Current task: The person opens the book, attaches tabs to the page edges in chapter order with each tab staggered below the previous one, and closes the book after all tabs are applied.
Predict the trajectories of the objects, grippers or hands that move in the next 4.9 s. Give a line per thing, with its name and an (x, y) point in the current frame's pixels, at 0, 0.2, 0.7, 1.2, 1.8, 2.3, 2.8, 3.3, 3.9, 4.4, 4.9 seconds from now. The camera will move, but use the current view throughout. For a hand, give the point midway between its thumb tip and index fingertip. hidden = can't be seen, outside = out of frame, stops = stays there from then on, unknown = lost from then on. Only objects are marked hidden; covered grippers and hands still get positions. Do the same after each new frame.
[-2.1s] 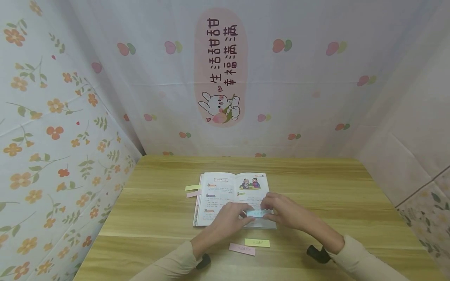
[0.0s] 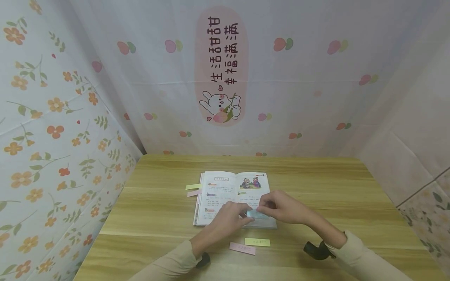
blue sticky tab pad: (255, 214) (255, 214) (254, 216) (261, 229) (271, 248) (275, 249) (281, 244) stops
single blue sticky tab: (255, 211) (255, 211) (256, 203) (266, 193) (267, 193) (267, 194) (267, 194) (267, 194) (265, 200) (262, 202) (260, 203)
left hand: (256, 218) (256, 218) (252, 221) (260, 234) (270, 251) (274, 251) (280, 245) (276, 228) (256, 196) (256, 203) (257, 205)
right hand: (263, 214) (263, 215) (268, 205) (277, 195) (278, 195) (278, 196) (278, 196) (279, 196) (276, 201) (274, 204) (272, 206)

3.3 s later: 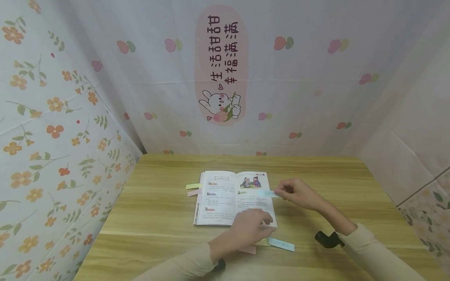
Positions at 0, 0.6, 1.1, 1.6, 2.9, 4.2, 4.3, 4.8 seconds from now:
single blue sticky tab: (267, 194) (265, 200) (263, 201) (261, 203) (266, 203) (275, 197) (275, 198) (277, 200)
left hand: (277, 228) (257, 195) (257, 202) (257, 204) (261, 204) (269, 197) stops
right hand: (279, 196) (276, 200) (274, 203) (273, 206) (278, 206) (286, 198) stops

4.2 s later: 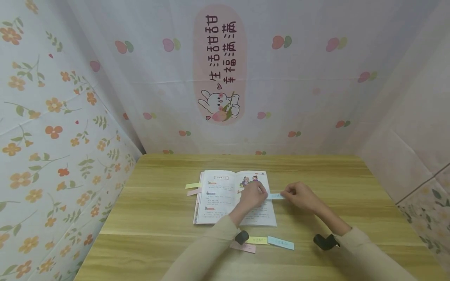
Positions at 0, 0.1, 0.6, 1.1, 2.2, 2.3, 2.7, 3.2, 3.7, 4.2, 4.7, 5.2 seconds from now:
left hand: (269, 196) (269, 196) (271, 199) (269, 202) (264, 203) (262, 204) (249, 209) (223, 214) (214, 216) stops
right hand: (286, 197) (286, 197) (287, 198) (287, 200) (279, 200) (277, 200) (270, 204) (263, 215) (263, 220) stops

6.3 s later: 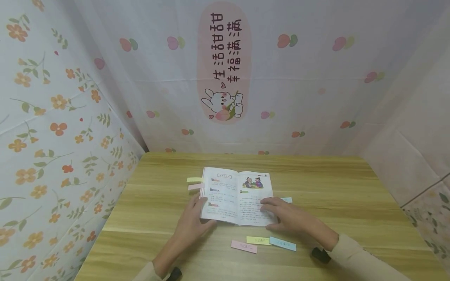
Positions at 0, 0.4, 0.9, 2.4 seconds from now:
pink-covered illustrated book: (238, 197) (238, 197) (240, 196) (257, 197)
left hand: (213, 211) (213, 211) (219, 207) (260, 219)
right hand: (266, 220) (267, 219) (268, 220) (291, 207)

